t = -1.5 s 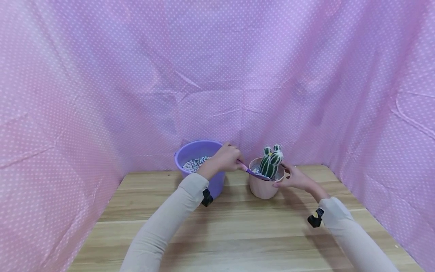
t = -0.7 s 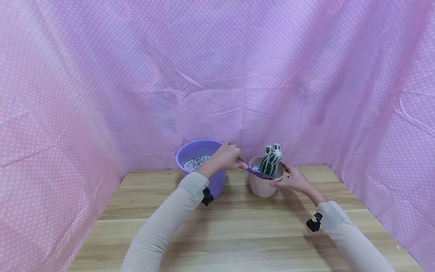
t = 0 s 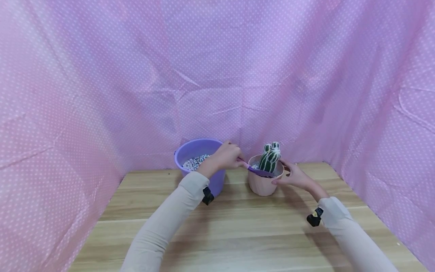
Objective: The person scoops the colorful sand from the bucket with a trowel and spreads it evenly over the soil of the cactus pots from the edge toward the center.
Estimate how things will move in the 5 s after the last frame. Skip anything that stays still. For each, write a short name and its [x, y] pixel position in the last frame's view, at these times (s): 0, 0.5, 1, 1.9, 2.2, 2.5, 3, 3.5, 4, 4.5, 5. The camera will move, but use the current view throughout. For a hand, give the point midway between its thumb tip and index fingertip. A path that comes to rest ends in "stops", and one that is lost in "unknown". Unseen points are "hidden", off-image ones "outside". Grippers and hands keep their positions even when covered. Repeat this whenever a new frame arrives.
purple trowel with pink handle: [256, 170] [258, 171] [256, 170] [224, 156] [205, 151] [193, 151] [191, 155] [194, 159] [191, 155] [197, 155] [198, 159]
left hand: [246, 168] [249, 168] [247, 166] [210, 154] [192, 150] [179, 149] [180, 152] [182, 155] [181, 150] [187, 152] [189, 159]
right hand: [276, 170] [275, 171] [275, 171] [282, 164] [282, 135] [243, 140] [220, 155] stops

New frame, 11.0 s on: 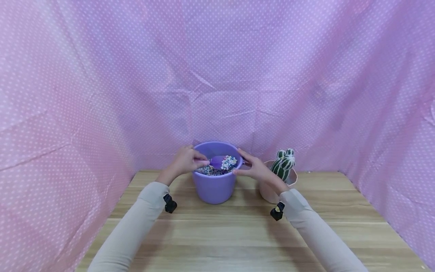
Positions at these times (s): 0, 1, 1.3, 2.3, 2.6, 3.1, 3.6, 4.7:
purple trowel with pink handle: [217, 162] [217, 162] [218, 161] [218, 161] [214, 159] [214, 156] [230, 156] [263, 180]
left hand: [206, 164] [206, 164] [206, 164] [206, 164] [203, 162] [202, 158] [216, 158] [251, 179]
right hand: [235, 161] [241, 152] [267, 142] [288, 177] stops

